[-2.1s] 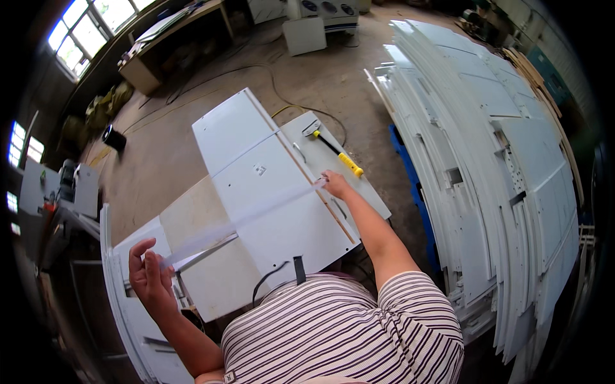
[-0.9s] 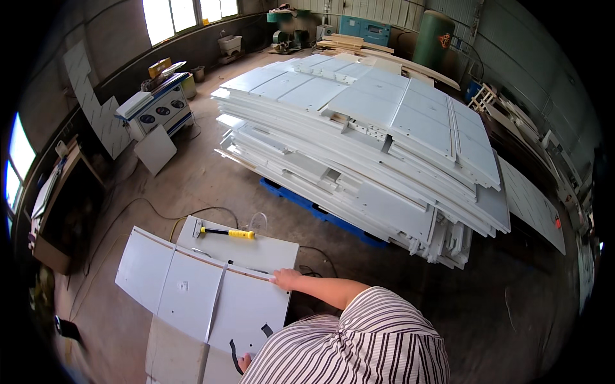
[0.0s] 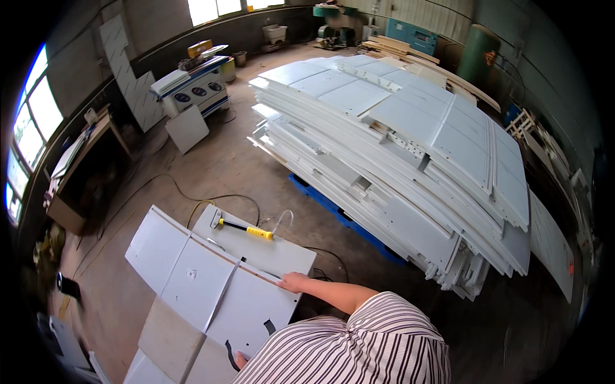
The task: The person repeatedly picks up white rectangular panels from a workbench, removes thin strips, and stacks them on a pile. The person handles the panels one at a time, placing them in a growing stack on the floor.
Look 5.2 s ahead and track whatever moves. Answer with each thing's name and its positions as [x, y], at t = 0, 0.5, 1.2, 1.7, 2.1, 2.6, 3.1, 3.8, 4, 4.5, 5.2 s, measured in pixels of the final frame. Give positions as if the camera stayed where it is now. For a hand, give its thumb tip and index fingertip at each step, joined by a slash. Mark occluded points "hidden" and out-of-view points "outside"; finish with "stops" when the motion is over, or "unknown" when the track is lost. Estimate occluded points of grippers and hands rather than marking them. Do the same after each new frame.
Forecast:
large strapped bundle of white panels: [207, 285] [203, 285] [202, 320] [225, 373] [229, 371] [306, 264] [435, 110] [436, 95] [439, 95] [439, 95] [410, 106]
white plastic strap: [222, 295] [219, 299] [214, 342] outside outside [351, 306] [415, 135] [430, 94] [432, 94] [431, 92] [406, 98]
left hand: [246, 347]/[251, 352] [243, 356]/[252, 357] outside outside outside [185, 382]/[183, 372] [298, 152]/[305, 155] [401, 126]/[394, 135] [401, 126]/[396, 134] [387, 120]/[385, 127] [394, 130]/[391, 141]
right hand: [277, 284]/[286, 284] [282, 286]/[293, 285] [286, 366]/[291, 366] [215, 312]/[219, 318] [232, 304]/[228, 313] [365, 206]/[351, 210] [470, 109]/[460, 111] [436, 115]/[443, 111] [434, 114]/[441, 110] [426, 110]/[433, 106] [427, 113]/[433, 108]

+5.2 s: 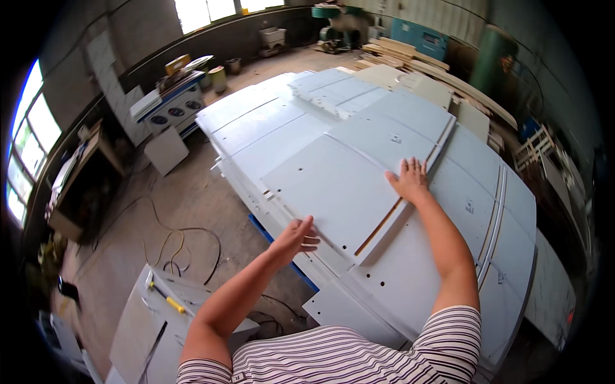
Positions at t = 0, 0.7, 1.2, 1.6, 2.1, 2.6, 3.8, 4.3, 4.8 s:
large strapped bundle of white panels: [363, 165] [366, 206] [366, 206] [366, 206] [366, 206] [366, 206] [366, 206] [366, 206] hidden
white plastic strap: [357, 153] [359, 198] hidden hidden hidden hidden hidden hidden hidden
wide white panel with corner holes: outside outside outside outside outside outside outside outside [143, 366]
left hand: [310, 218]/[312, 228] outside outside outside outside outside outside unknown
right hand: [394, 175]/[411, 161] [193, 357]/[187, 342] outside outside outside outside outside outside outside/[181, 380]

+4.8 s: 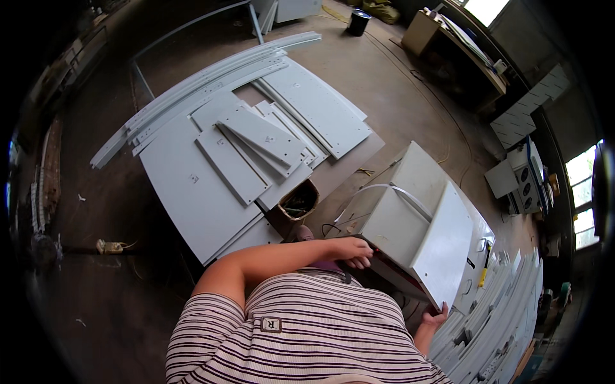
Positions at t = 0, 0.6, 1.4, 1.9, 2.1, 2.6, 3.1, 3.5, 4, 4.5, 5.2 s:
wide white panel with corner holes: [445, 245] [462, 224] stops
stack of short narrow white panels: [250, 149] [250, 149] [247, 150] [232, 163] [221, 174] [203, 196] [203, 190] stops
large plain white panels with label: [221, 113] [221, 113] [221, 113] [221, 113] [221, 113] [221, 113] [253, 149] [251, 145] [259, 144] [286, 140] [330, 123]
left hand: [370, 249]/[369, 255] [262, 261]/[265, 262] [247, 198]/[239, 206] [232, 211]/[222, 220] [221, 226]/[212, 236] [207, 242]/[198, 248] [274, 209]/[267, 215] [263, 195]/[263, 208] [270, 186]/[266, 191] [295, 187]/[291, 186] [328, 149]/[316, 153]
right hand: [444, 304]/[443, 298] [339, 195]/[338, 198] [277, 170]/[283, 152] [258, 189]/[258, 174] [246, 201]/[245, 185] [259, 189]/[261, 176] [310, 169]/[315, 175] [307, 162]/[313, 170] [324, 150]/[327, 162] [361, 165]/[362, 179] [391, 160]/[383, 163]

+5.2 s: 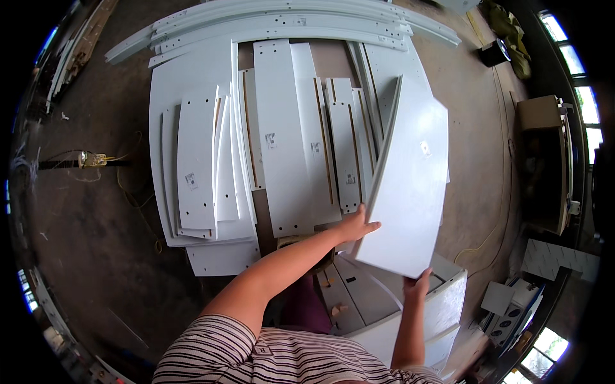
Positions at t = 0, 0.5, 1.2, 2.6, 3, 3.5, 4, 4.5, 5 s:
large plain white panels with label: [408, 178] [423, 154] stops
long narrow white panel: [283, 139] [282, 138] [272, 139] [229, 127] stops
long grooved white panel: [315, 134] [315, 134] [315, 134] [315, 134] [333, 141] [326, 142] [303, 144] stops
short grooved white panel: [346, 144] [346, 144] [346, 144] [342, 133] [348, 129] [343, 126] [324, 134] stops
medium white panel with brown groove: [366, 134] [366, 134] [382, 154] [374, 132] [375, 129] [378, 137] [367, 192] [346, 334] outside
narrow white panel with brown groove: [359, 134] [359, 134] [370, 147] [363, 128] [366, 123] [366, 130] [359, 161] [364, 295] [414, 383]
left hand: [380, 225]/[364, 208] [275, 222]/[267, 225] [250, 220]/[253, 225] [288, 214]/[276, 213] [306, 211]/[297, 211] [301, 209]/[293, 210] [297, 214]/[298, 215] [299, 304]/[305, 292] [320, 377]/[330, 363]
right hand: [432, 268]/[423, 260] [374, 230]/[379, 226] [362, 201]/[380, 203] [367, 176]/[371, 183] [370, 169]/[372, 182] [363, 168]/[367, 178] [359, 198]/[358, 200] [344, 304]/[334, 304] [363, 383]/[367, 377]

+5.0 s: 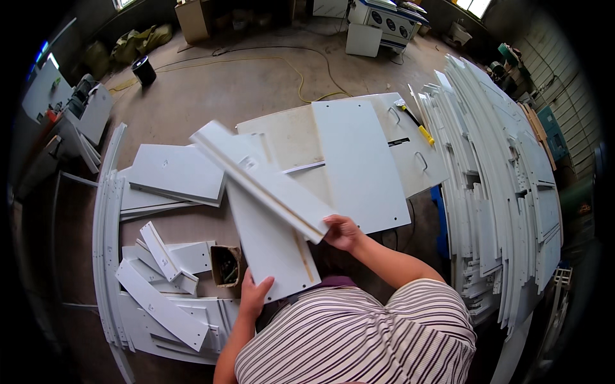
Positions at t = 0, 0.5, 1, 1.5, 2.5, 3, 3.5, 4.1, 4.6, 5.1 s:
white plastic strap: [303, 168] [303, 168] [303, 168] [303, 168] [303, 168] [303, 168] [379, 100] [380, 135] [363, 135] [375, 126]
wide white panel with corner holes: [359, 163] [359, 163] [359, 163] [359, 163] [367, 172] [366, 164] [376, 155] stops
medium white panel with brown groove: [269, 230] [342, 163] [336, 167] [341, 166] [360, 168] [365, 157] stops
narrow white panel with brown groove: [264, 180] [413, 149] [386, 159] [375, 159] [390, 158] [393, 149] stops
left hand: [273, 277]/[265, 265] [340, 205]/[336, 201] [335, 229]/[320, 215] [338, 226]/[325, 214] [352, 199]/[344, 189] [320, 172]/[321, 179] [405, 156]/[397, 170] [373, 85]/[358, 79] [392, 77]/[380, 82] [362, 152]/[358, 145]
right hand: [328, 219]/[324, 215] [428, 211]/[424, 198] [401, 211]/[395, 203] [383, 214]/[392, 188] [416, 203]/[419, 216] [420, 193]/[421, 203] [406, 141]/[407, 123] [433, 125]/[431, 132] [404, 139]/[405, 135] [427, 190]/[430, 189]

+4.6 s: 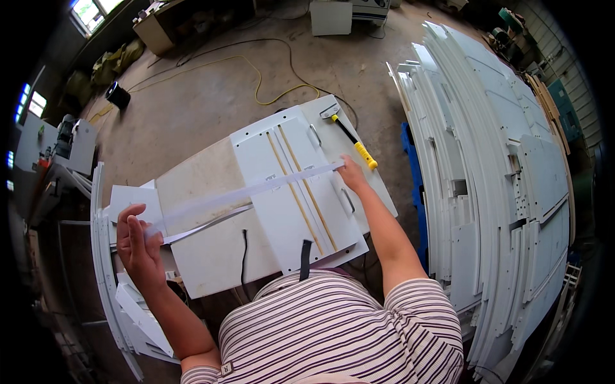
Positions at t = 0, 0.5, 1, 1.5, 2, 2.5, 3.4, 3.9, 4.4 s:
white plastic strap: [245, 192] [280, 164] [293, 182] [293, 182] [293, 182] [293, 182] [410, 77] [493, 70] [491, 80]
wide white panel with corner holes: [296, 190] [296, 190] [296, 190] [297, 187] [296, 188] [299, 188] [425, 113] [497, 89] [494, 93]
medium white panel with brown groove: [281, 195] [281, 195] [281, 195] [283, 193] [282, 195] [284, 194] [403, 100] [485, 79] [483, 88]
narrow white panel with brown groove: [315, 182] [315, 182] [315, 182] [318, 183] [317, 182] [318, 182] [445, 102] [517, 88] [515, 93]
left hand: [131, 220]/[143, 208] [239, 218]/[238, 207] [272, 255]/[270, 245] [279, 253]/[274, 255] [277, 249]/[273, 250] [275, 242]/[274, 244] [389, 114]/[393, 124] [491, 79]/[488, 85] [500, 117]/[480, 104]
right hand: [337, 165]/[343, 157] [369, 229]/[376, 226] [366, 232]/[370, 236] [356, 228]/[357, 236] [353, 234]/[353, 241] [353, 234]/[352, 242] [479, 157]/[477, 155] [529, 117]/[526, 127] [516, 129]/[523, 128]

